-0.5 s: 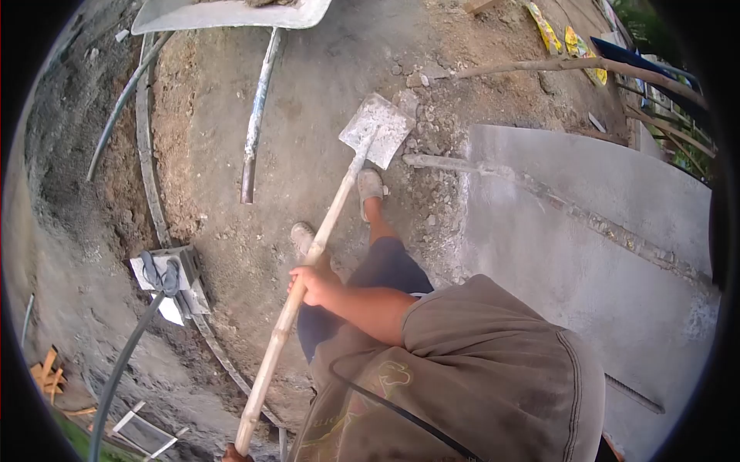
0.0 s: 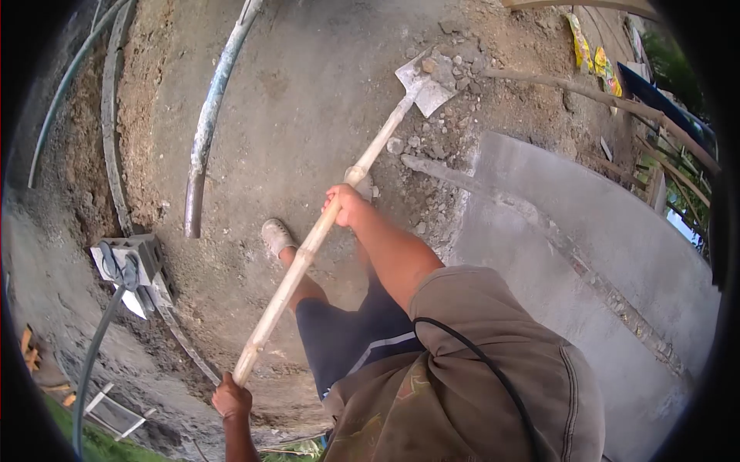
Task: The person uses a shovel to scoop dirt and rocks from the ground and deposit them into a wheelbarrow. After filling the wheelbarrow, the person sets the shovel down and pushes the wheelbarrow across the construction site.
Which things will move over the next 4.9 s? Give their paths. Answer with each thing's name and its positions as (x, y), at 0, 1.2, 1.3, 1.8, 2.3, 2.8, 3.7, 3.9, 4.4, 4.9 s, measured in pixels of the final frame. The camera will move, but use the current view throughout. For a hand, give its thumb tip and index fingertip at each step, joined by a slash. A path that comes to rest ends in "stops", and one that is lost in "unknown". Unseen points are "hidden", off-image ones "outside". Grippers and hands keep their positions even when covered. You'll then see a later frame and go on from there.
shovel with bamboo handle: (353, 182) (273, 197) (290, 196) (339, 186) (394, 147) (449, 105) (308, 176) (314, 206) (381, 136) (434, 79)
left hand: (239, 387)/(231, 381) (274, 420)/(270, 413) (263, 412)/(257, 405) (238, 452)/(225, 448) (255, 409)/(246, 400) (302, 368)/(294, 362) (275, 429)/(269, 420) (259, 447)/(245, 444) (291, 438)/(277, 439) (327, 411)/(309, 401)
right hand: (330, 184)/(335, 187) (240, 256)/(254, 240) (247, 260)/(257, 253) (293, 239)/(300, 243) (351, 182)/(355, 185) (420, 116)/(424, 120) (266, 256)/(277, 241) (273, 259)/(279, 259) (344, 176)/(349, 179) (391, 137)/(397, 137)

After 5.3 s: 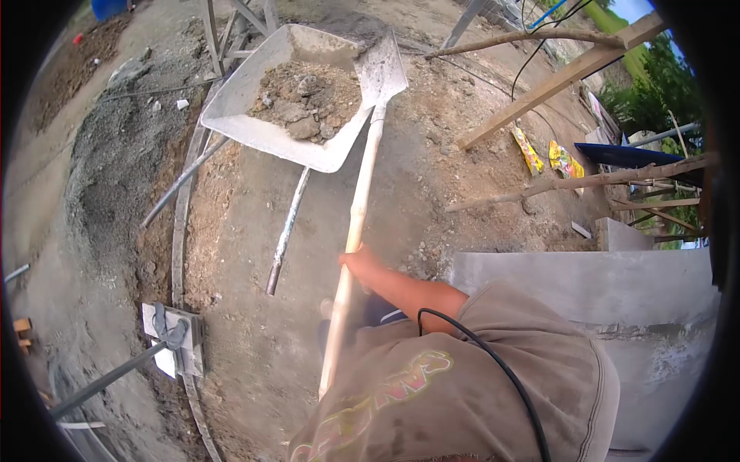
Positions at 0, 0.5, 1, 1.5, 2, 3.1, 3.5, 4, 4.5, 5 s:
shovel with bamboo handle: (360, 208) (376, 244) (314, 197) (222, 190) (236, 126) (275, 119) (283, 102) (311, 73) (334, 28) outside
white metal wheelbarrow: (298, 100) (298, 100) (298, 100) (298, 100) (298, 100) (297, 97) (306, 74) (325, 54) (351, 14) outside
left hand: (321, 423)/(314, 416) (300, 438)/(294, 430) (256, 400)/(246, 393) (178, 326)/(170, 318) (132, 246)/(128, 239) (150, 230)/(157, 214) (160, 209)/(161, 195) (196, 168)/(194, 165) (238, 73)/(231, 76) outside
right hand: (342, 261)/(349, 250) (348, 285)/(350, 281) (303, 201)/(302, 202) (323, 243)/(321, 243) (306, 300)/(307, 297) (265, 275)/(269, 283) (290, 264)/(293, 271) (339, 218)/(352, 226) (368, 120)/(375, 128) (374, 68)/(377, 70)

